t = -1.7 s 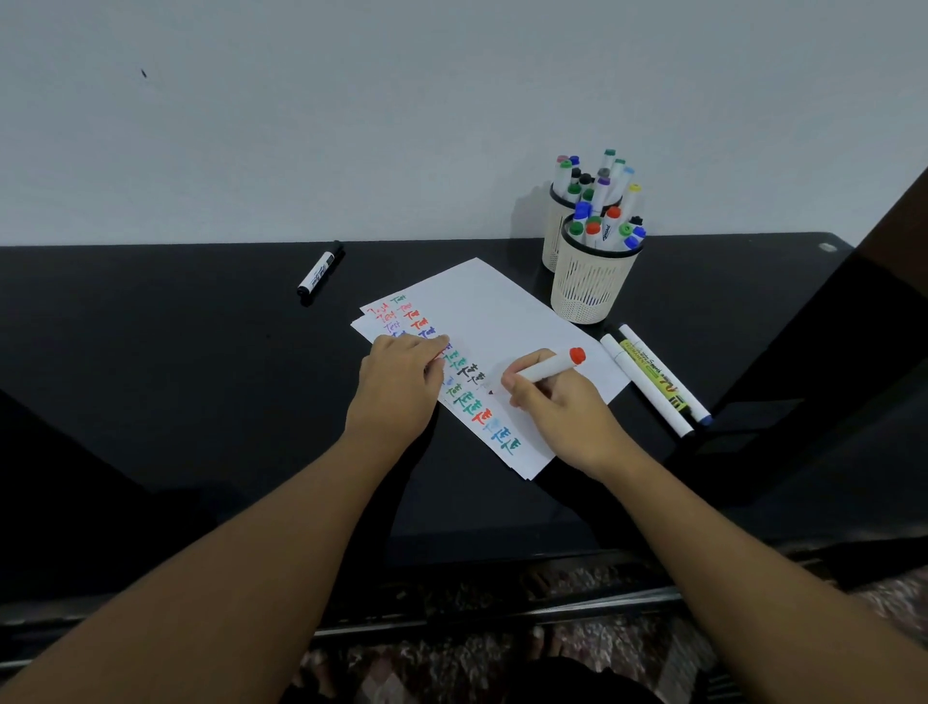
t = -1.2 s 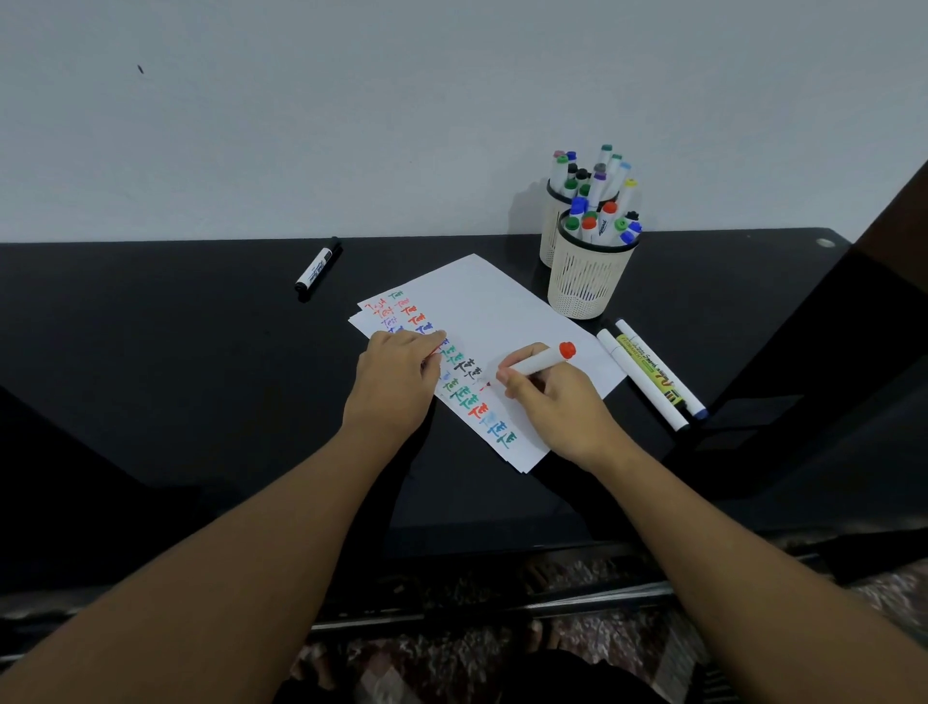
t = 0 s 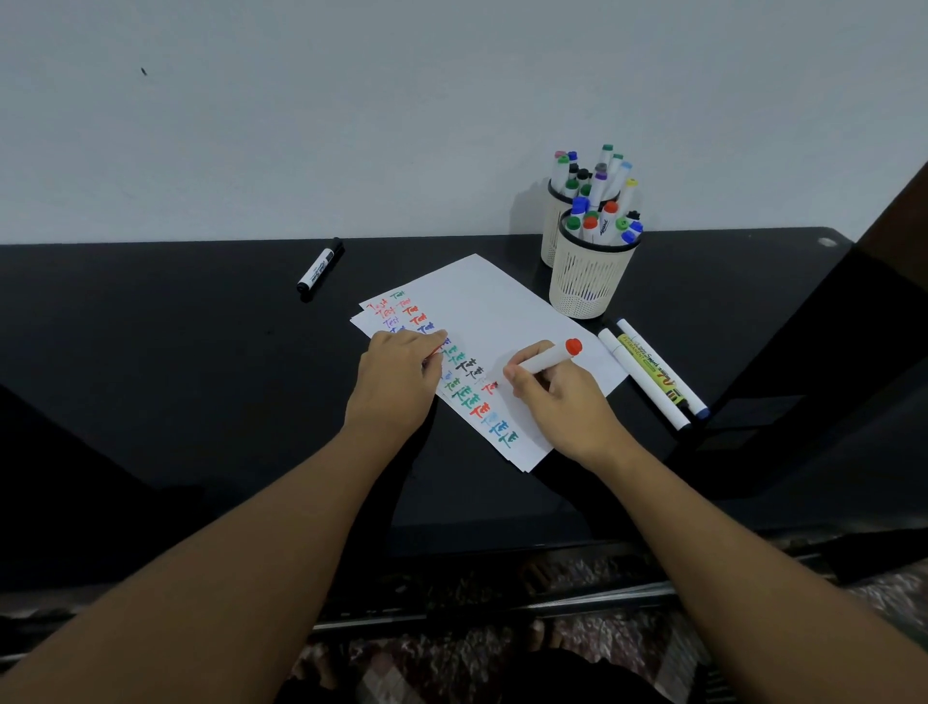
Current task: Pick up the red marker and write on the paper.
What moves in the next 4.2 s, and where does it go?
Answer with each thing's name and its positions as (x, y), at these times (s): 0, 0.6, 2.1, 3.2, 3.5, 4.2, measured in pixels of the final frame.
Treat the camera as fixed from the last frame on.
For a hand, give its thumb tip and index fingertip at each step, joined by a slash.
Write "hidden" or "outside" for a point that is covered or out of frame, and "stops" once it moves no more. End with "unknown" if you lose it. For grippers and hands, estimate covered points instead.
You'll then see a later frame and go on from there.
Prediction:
red marker: (545, 359) (552, 357) (476, 352) (482, 276) (548, 185) (607, 156)
right hand: (514, 362)/(508, 365) (516, 356)/(512, 356) (476, 354)/(458, 315) (498, 312)/(486, 274) (536, 180)/(545, 227) (604, 147)/(611, 169)

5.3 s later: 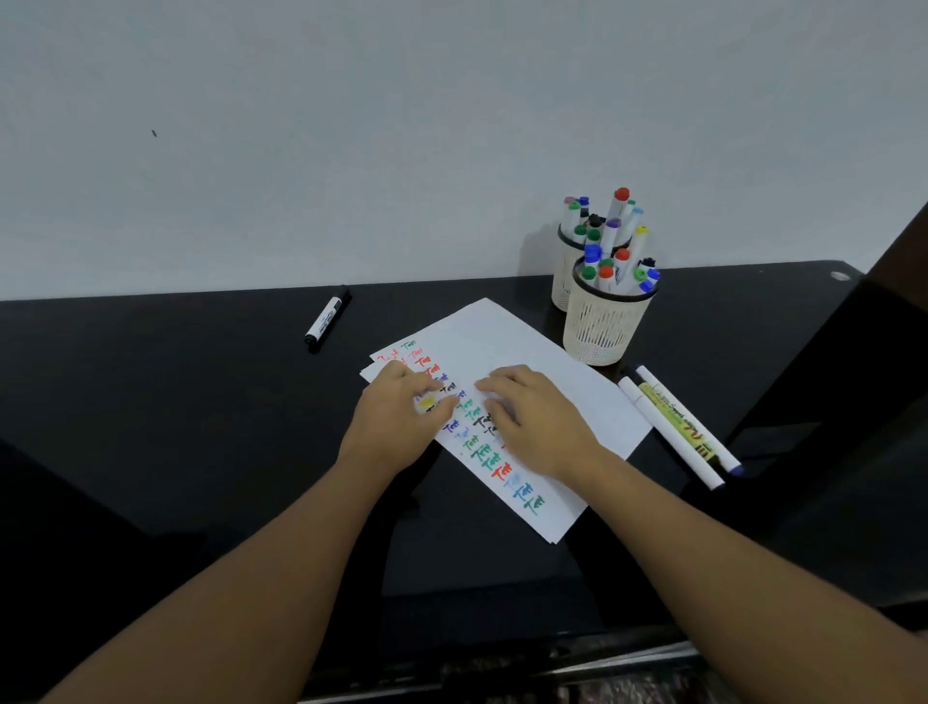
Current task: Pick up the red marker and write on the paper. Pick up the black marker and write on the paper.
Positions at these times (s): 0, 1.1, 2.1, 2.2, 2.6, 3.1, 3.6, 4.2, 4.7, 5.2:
black marker: (328, 316) (377, 304) (508, 349) (492, 378) (494, 396) (547, 406) (581, 436) (572, 435) (583, 428) (580, 428)
left hand: (452, 394)/(437, 381) (355, 329)/(366, 321) (456, 393)/(448, 343) (458, 394)/(450, 344) (461, 411)/(464, 388) stops
right hand: (490, 398)/(480, 381) (485, 400)/(478, 373) (500, 348)/(489, 349) (484, 372)/(480, 374) (486, 396)/(493, 384) (520, 422)/(536, 389) (538, 442)/(539, 443) (533, 442)/(531, 445) (545, 435)/(543, 437) (546, 431)/(543, 435)

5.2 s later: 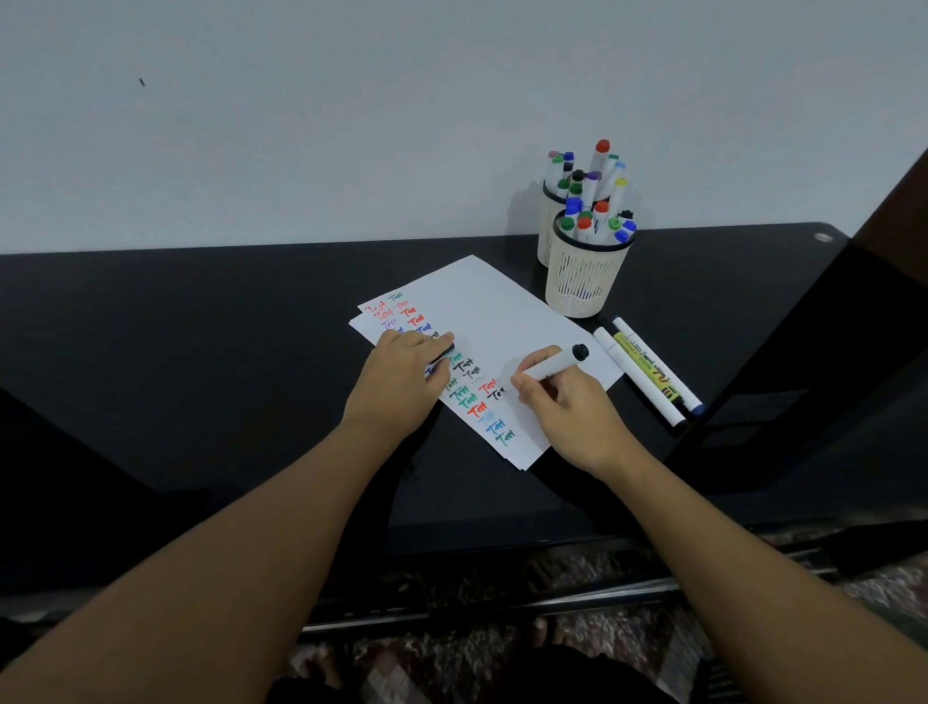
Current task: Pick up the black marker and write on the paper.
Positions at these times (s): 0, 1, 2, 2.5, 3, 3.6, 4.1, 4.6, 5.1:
black marker: (550, 366) (554, 365) (503, 349) (477, 354) (503, 346) (525, 335) (544, 236) (614, 178) (599, 217)
left hand: (441, 357)/(445, 332) (434, 353)/(442, 329) (439, 352)/(445, 335) (448, 359)/(445, 310) (454, 359)/(430, 339) stops
right hand: (519, 371)/(517, 375) (528, 360)/(523, 355) (504, 358)/(495, 343) (479, 357)/(464, 325) (488, 352)/(472, 319) (520, 337)/(491, 309) (534, 241)/(553, 232) (592, 189)/(612, 179) (583, 193)/(589, 209)

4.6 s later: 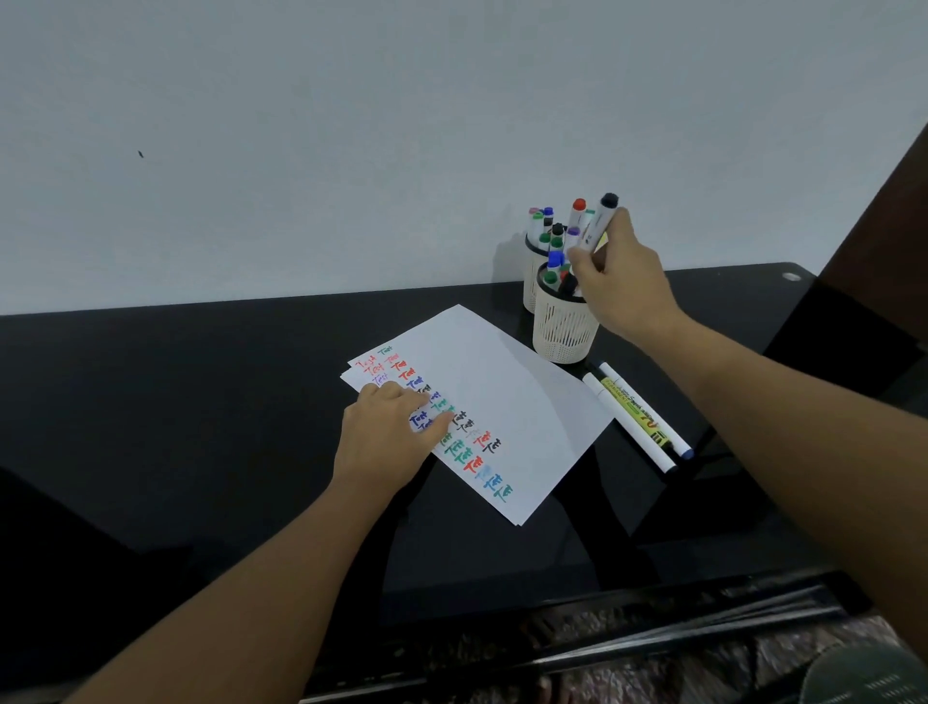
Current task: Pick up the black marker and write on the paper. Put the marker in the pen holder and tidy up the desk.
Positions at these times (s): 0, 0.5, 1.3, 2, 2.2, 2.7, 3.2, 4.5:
black marker: (592, 237) (580, 271) (583, 282) stops
bunch of white and yellow-green markers: (638, 415) (638, 415) (617, 404) (604, 397) (602, 399) (591, 391) (585, 389) (819, 436)
left hand: (446, 409)/(423, 392) (445, 409)/(423, 391) (452, 413)/(425, 392) (460, 417)/(424, 394) (460, 417)/(423, 393) (459, 417)/(423, 392) (460, 416)/(424, 392) (764, 492)/(739, 427)
right hand: (571, 247)/(590, 237) (563, 250)/(570, 263) (583, 338)/(596, 330) (599, 409)/(614, 367) (596, 405)/(612, 366) (594, 407)/(612, 396) (605, 410)/(615, 403) (853, 471)/(851, 480)

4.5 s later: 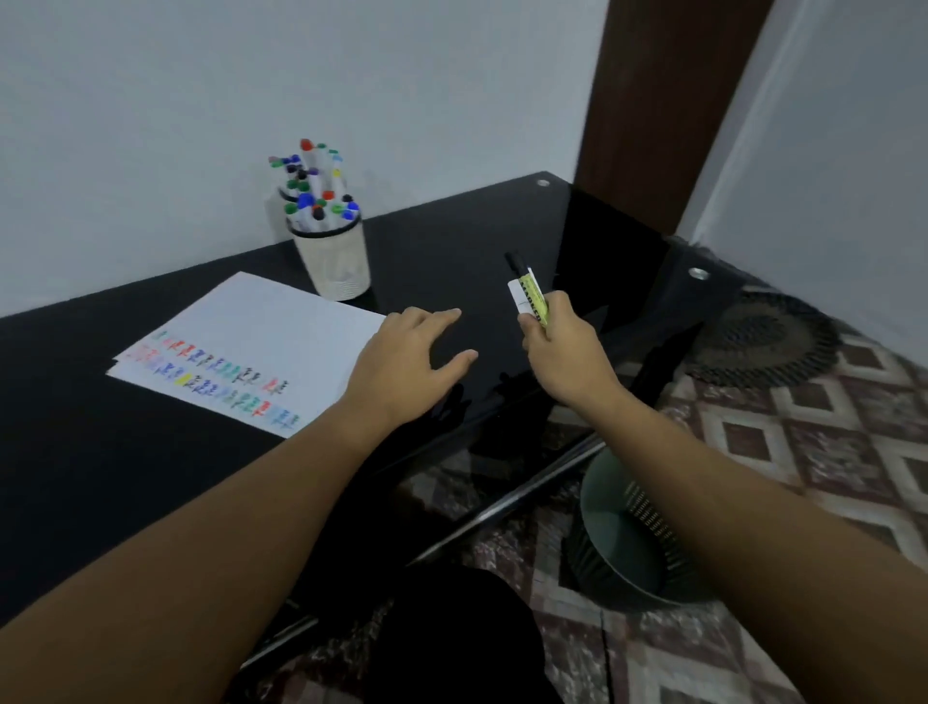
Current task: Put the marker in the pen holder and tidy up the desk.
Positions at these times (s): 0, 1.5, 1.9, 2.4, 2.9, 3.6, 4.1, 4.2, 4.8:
bunch of white and yellow-green markers: (531, 298) (620, 545) (620, 545) (620, 545) hidden hidden hidden hidden hidden
white paper sheets with colorful writing: (254, 345) (254, 345) (254, 345) (238, 351) (212, 372) (218, 379) (225, 374) (228, 372) (241, 382)
left hand: (473, 347)/(455, 305) (461, 336)/(456, 312) (330, 365)/(298, 345) (296, 415)/(266, 390) (201, 409)/(143, 384) (169, 410)/(143, 404) (173, 406)/(144, 385) (170, 397)/(130, 377) (274, 219)/(237, 209)
right hand: (525, 311)/(532, 319) (560, 340)/(560, 337) (366, 324)/(370, 306) (320, 355)/(340, 315) (276, 389)/(313, 336) (283, 392)/(304, 356) (280, 389)/(309, 361) (281, 364)/(309, 341) (303, 269)/(356, 228)

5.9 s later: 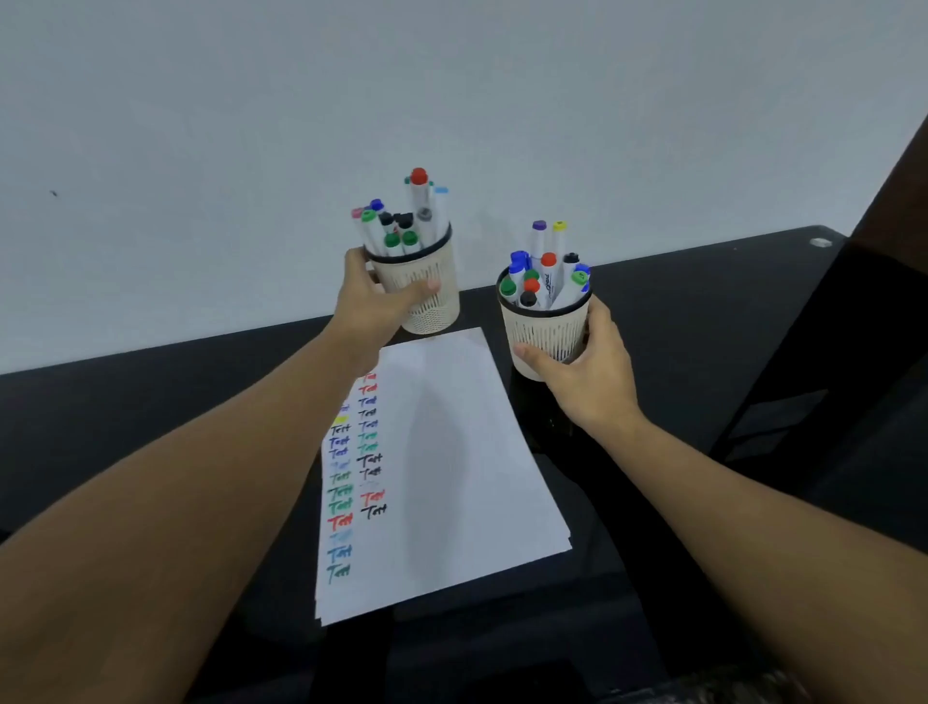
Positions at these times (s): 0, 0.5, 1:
red marker: (419, 189) (353, 269) (373, 295)
black marker: (528, 299) (448, 328) (457, 330)
white slotted pen holder: (547, 334) (467, 364) (473, 363)
white slotted pen holder: (418, 286) (348, 368) (355, 385)
left hand: (435, 286)/(389, 257) (371, 368)/(328, 327) (381, 388)/(330, 344)
right hand: (518, 346)/(565, 295) (440, 383)/(489, 321) (445, 390)/(495, 328)

